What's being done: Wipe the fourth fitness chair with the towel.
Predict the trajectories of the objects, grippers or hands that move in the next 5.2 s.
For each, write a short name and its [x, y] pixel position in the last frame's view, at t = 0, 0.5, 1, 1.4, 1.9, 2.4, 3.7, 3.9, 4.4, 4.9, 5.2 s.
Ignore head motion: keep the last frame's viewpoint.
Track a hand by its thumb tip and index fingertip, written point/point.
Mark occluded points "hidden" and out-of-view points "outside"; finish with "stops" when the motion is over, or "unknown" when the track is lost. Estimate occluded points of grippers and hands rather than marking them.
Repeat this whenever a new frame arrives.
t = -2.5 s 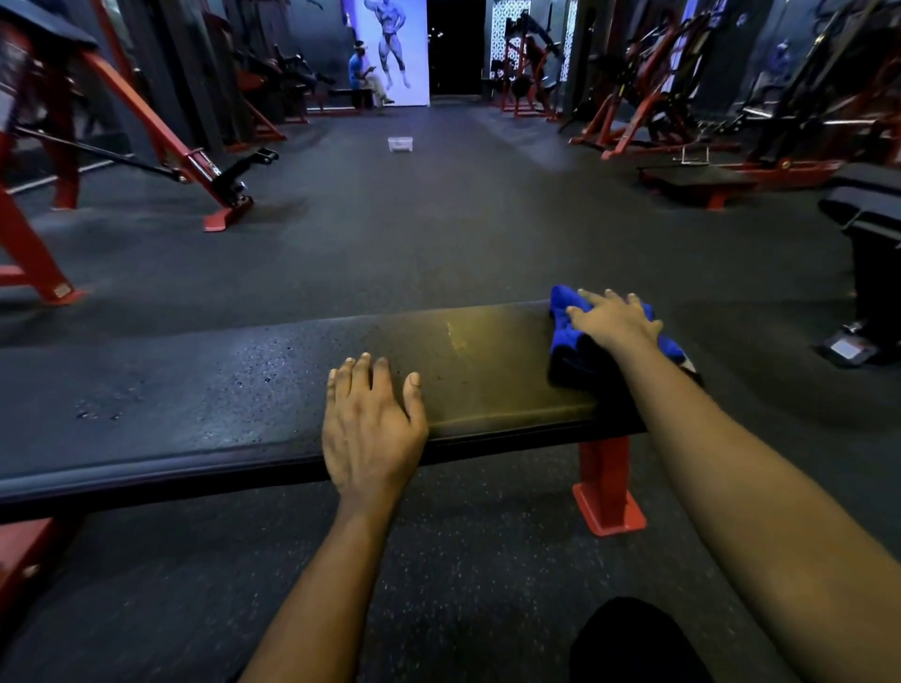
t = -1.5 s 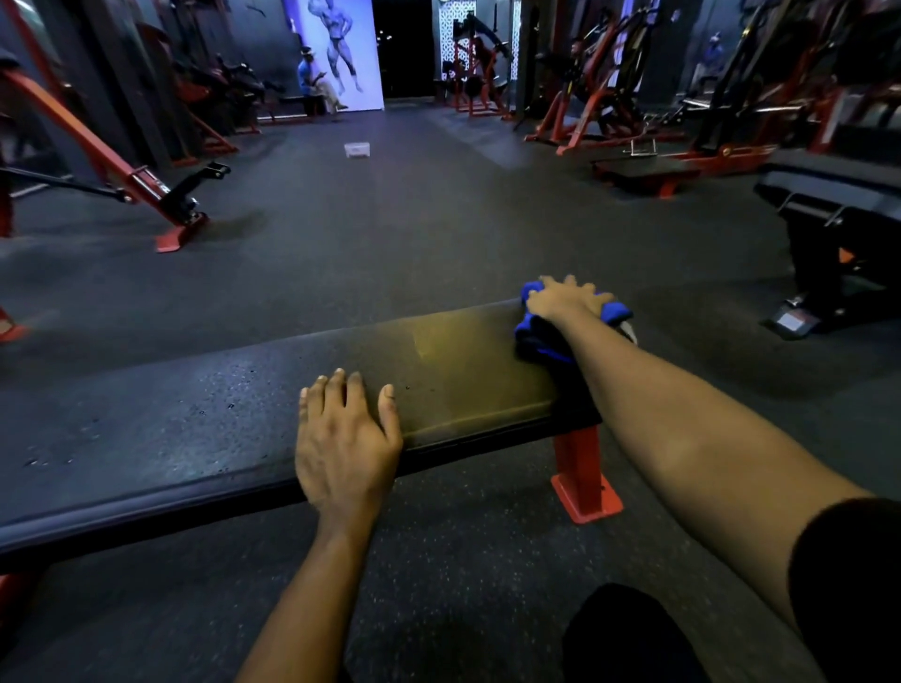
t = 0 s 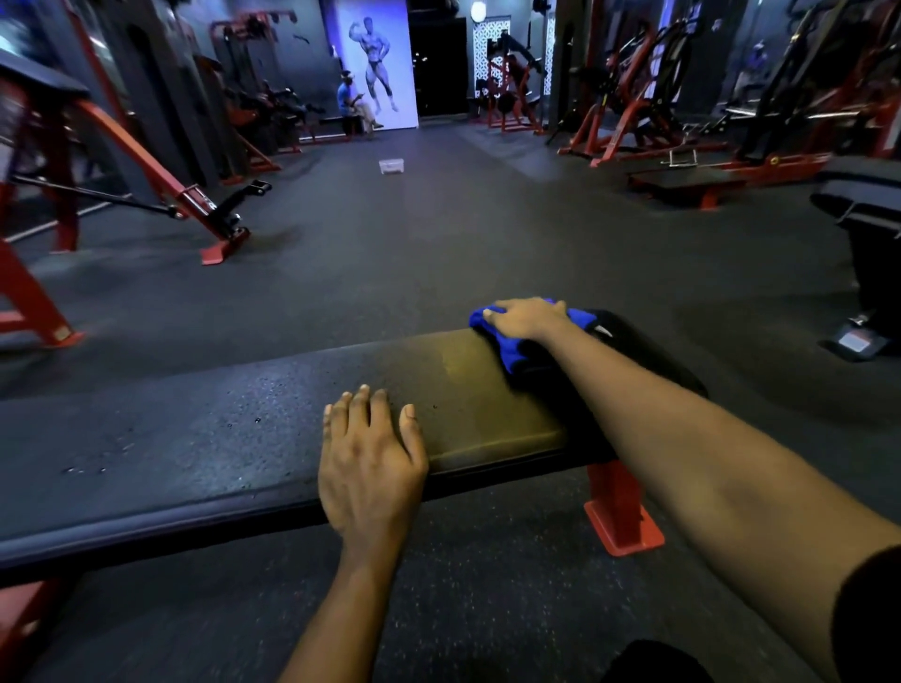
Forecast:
blue and black towel: [529, 339] [470, 374] [480, 443] [447, 360] [441, 436] [414, 367] [374, 425] [367, 454] [512, 385] [513, 423] [636, 380]
left hand: [399, 411]/[376, 403] [389, 414]/[372, 399] [310, 438]/[296, 425] [309, 438]/[296, 421] [307, 437]/[291, 419] [309, 436]/[292, 418] [223, 439]/[217, 426] [221, 440]/[219, 428] [223, 442]/[220, 428] [272, 430]/[270, 420] [331, 422]/[320, 407]
right hand: [487, 312]/[494, 306] [417, 356]/[417, 340] [417, 411]/[421, 374] [401, 329]/[410, 311] [378, 404]/[386, 369] [360, 352]/[375, 331] [318, 422]/[310, 382] [311, 437]/[304, 392] [470, 363]/[475, 336] [475, 388]/[475, 355] [606, 357]/[610, 337]

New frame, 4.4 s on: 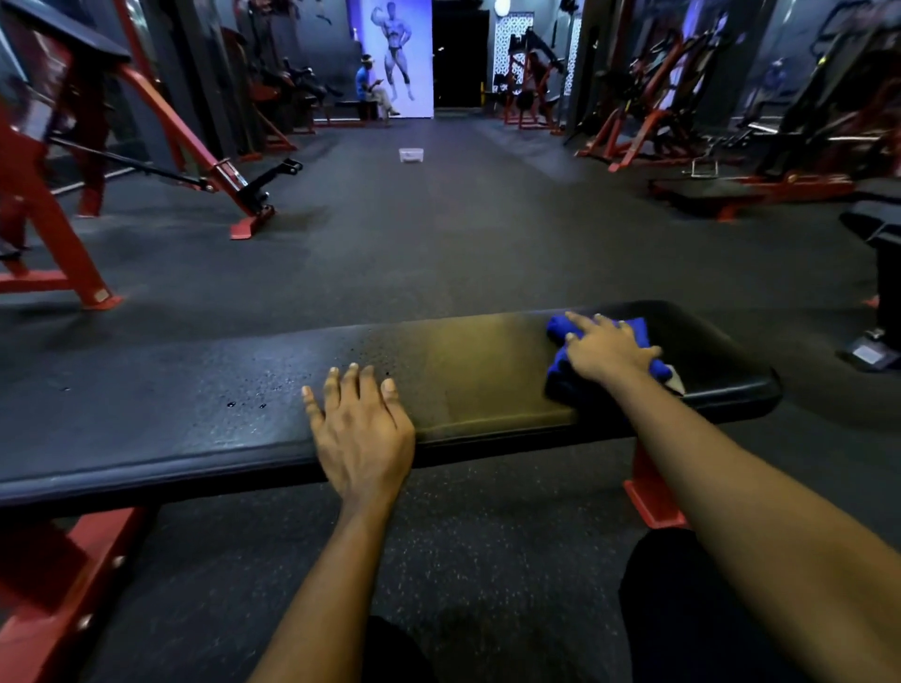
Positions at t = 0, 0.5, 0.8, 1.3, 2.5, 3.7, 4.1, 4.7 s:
blue and black towel: [607, 358] [615, 388] [715, 361] [633, 337] [484, 371] [422, 347] [426, 414] [389, 348]
left hand: [383, 385]/[365, 376] [431, 376]/[414, 371] [474, 375]/[451, 364] [475, 375]/[449, 363] [330, 390]/[319, 381] [337, 394]/[320, 378] [294, 403]/[291, 386] [247, 410]/[242, 395]
right hand: [572, 337]/[571, 314] [584, 357]/[580, 329] [690, 338]/[690, 322] [605, 317]/[595, 297] [448, 351]/[434, 325] [388, 333]/[380, 304] [378, 403]/[366, 364] [346, 344]/[340, 316]

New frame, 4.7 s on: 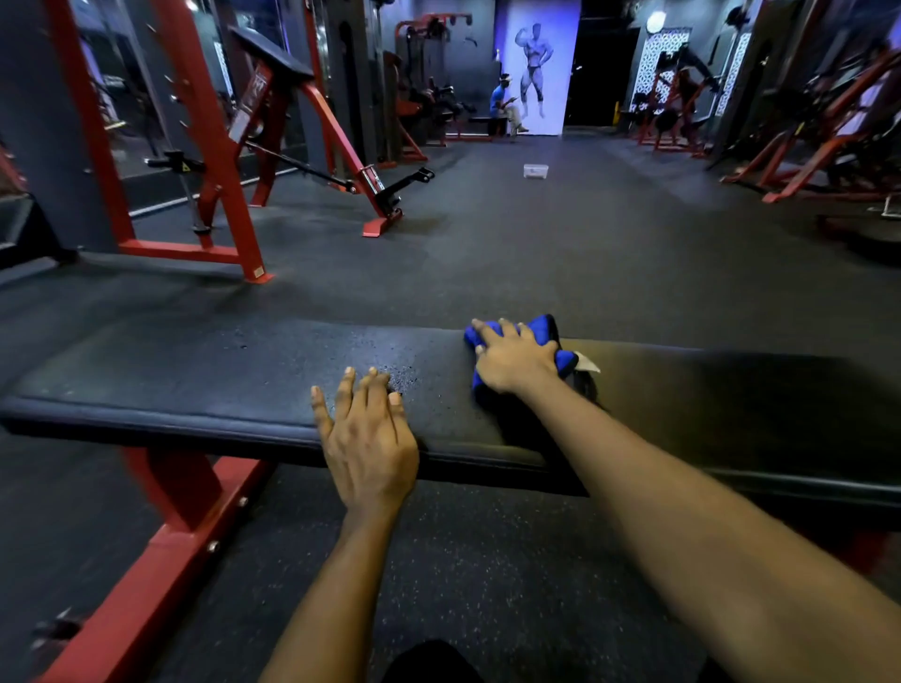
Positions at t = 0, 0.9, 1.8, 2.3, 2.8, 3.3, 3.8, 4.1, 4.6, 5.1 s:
blue and black towel: [521, 360] [501, 384] [503, 390] [410, 393] [489, 359] [420, 382] [409, 349] [420, 419] [335, 408] [366, 420]
left hand: [391, 396]/[385, 380] [387, 395]/[377, 379] [378, 390]/[370, 373] [314, 399]/[287, 369] [280, 378]/[258, 370] [272, 384]/[251, 370] [275, 382]/[251, 366] [264, 396]/[257, 373] [184, 419]/[185, 395] [195, 418]/[183, 393]
right hand: [481, 349]/[477, 321] [459, 368]/[453, 337] [455, 385]/[440, 349] [347, 388]/[335, 354] [450, 339]/[440, 317] [383, 382]/[354, 359] [373, 341]/[360, 325] [373, 420]/[340, 392] [275, 416]/[247, 392] [304, 432]/[275, 397]

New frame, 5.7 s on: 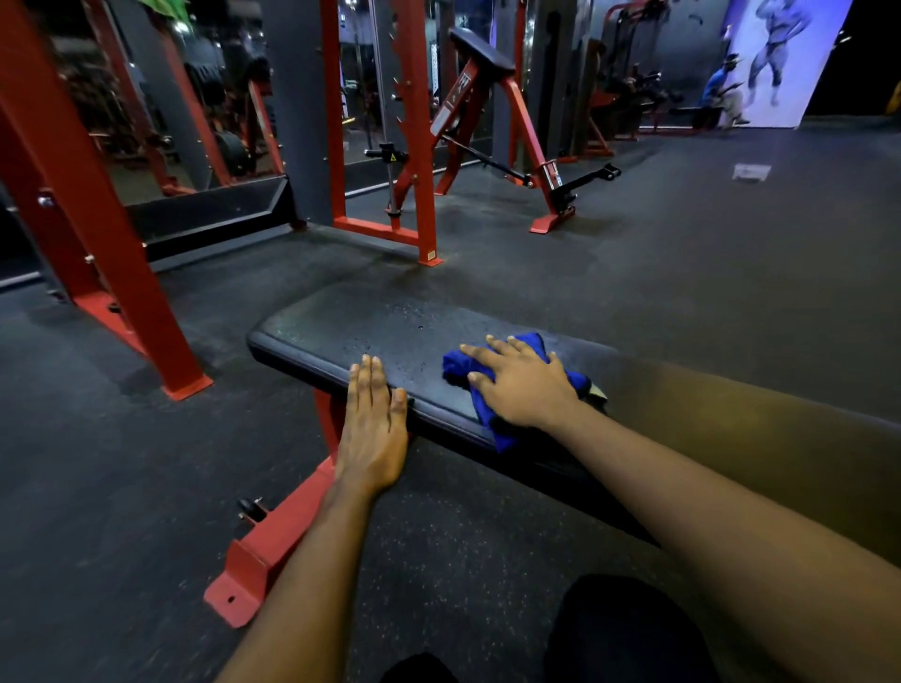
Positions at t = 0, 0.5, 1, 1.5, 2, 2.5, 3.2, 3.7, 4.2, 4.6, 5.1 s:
blue and black towel: [517, 387] [526, 357] [470, 323] [515, 335] [442, 348] [424, 343] [599, 377] [427, 383] [350, 343] [409, 337] [411, 322]
left hand: [395, 391]/[370, 358] [394, 393]/[370, 360] [350, 328]/[338, 313] [351, 330]/[339, 316] [347, 330]/[338, 317] [307, 356]/[297, 336] [367, 367]/[350, 350] [280, 353]/[273, 344] [254, 348]/[254, 342] [276, 343]/[252, 338] [276, 344]/[252, 338]
right hand: [473, 370]/[465, 341] [486, 347]/[475, 322] [438, 305]/[434, 291] [479, 318]/[470, 301] [410, 352]/[388, 333] [387, 336]/[374, 321] [560, 356]/[554, 333] [384, 378]/[360, 354] [313, 337]/[295, 324] [374, 328]/[363, 311] [381, 318]/[368, 301]

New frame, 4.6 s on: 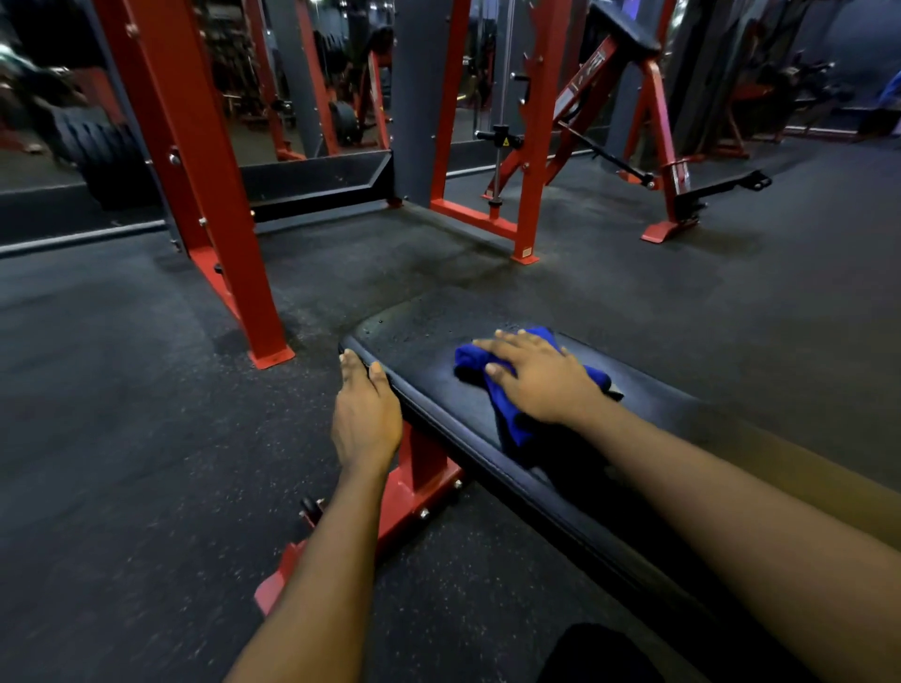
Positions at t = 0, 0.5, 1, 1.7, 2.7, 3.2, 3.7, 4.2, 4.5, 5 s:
blue and black towel: [529, 382] [532, 360] [526, 335] [444, 296] [422, 343] [400, 354] [391, 342] [440, 312] [458, 341] [439, 347]
left hand: [372, 363]/[345, 349] [372, 364]/[346, 349] [371, 365]/[346, 349] [338, 350]/[336, 334] [364, 308]/[357, 314] [407, 332]/[372, 319] [403, 334]/[390, 319] [463, 293]/[456, 281] [491, 327]/[488, 312] [423, 341]/[385, 342]
right hand: [489, 364]/[476, 338] [496, 349]/[482, 324] [496, 309]/[489, 293] [414, 295]/[401, 287] [475, 271]/[470, 275] [533, 308]/[547, 327] stops

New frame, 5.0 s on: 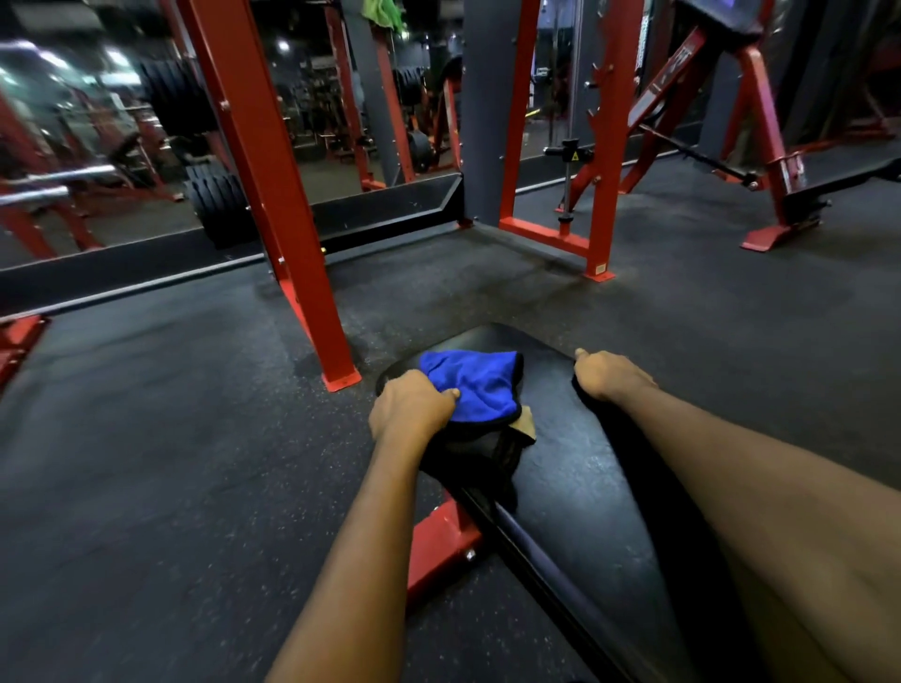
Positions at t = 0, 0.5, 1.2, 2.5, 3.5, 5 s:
blue and black towel: [469, 396] [428, 310] [437, 390] [493, 338] [523, 337] [398, 374]
left hand: [452, 391]/[416, 390] [430, 349]/[422, 321] [472, 375]/[452, 348] [519, 330]/[519, 315] [544, 337]/[540, 333] [401, 363]/[394, 360]

